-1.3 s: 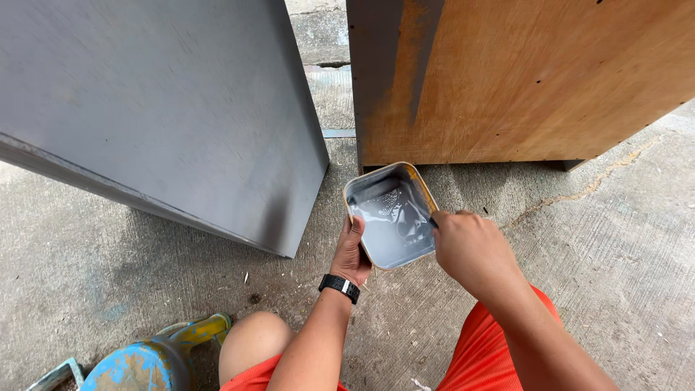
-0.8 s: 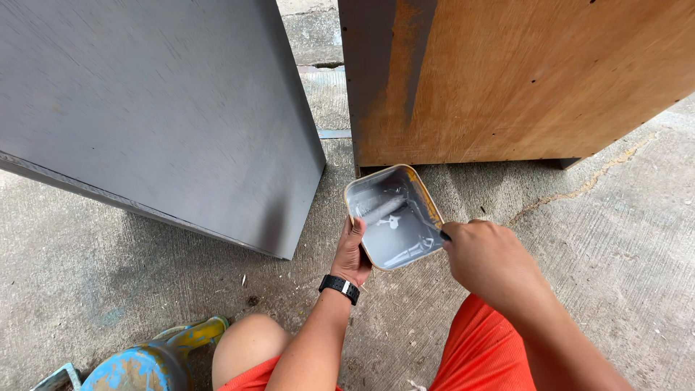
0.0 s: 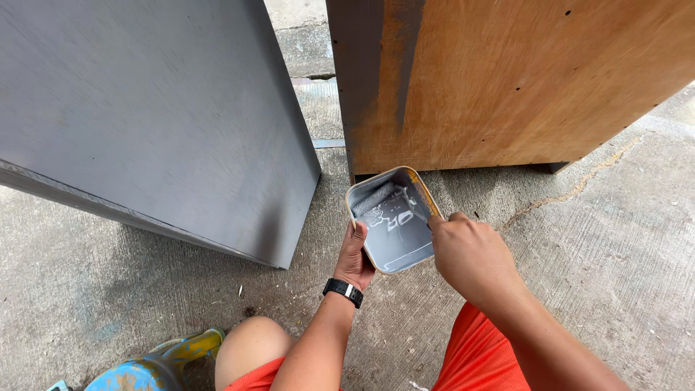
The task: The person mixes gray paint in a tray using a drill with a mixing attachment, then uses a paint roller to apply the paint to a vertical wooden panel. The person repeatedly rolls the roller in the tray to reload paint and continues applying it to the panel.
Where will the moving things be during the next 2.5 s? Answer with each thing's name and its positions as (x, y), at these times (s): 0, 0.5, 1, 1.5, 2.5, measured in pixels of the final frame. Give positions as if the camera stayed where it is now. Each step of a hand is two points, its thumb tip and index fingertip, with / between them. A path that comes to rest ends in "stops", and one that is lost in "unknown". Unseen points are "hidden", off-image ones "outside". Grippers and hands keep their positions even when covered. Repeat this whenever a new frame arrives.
square plastic paint tray: (394, 219) (391, 217) (392, 213) (395, 209) (407, 208)
small paint roller: (402, 195) (411, 208) (409, 191) (414, 192) (429, 187)
left hand: (362, 224)/(366, 212) (352, 225)/(368, 212) (351, 224)/(372, 211) (358, 221)/(372, 202) (377, 212)/(378, 196)
right hand: (446, 241)/(441, 242) (449, 257)/(453, 258) (437, 248)/(440, 238) (438, 253)/(443, 249) (461, 245)/(459, 238)

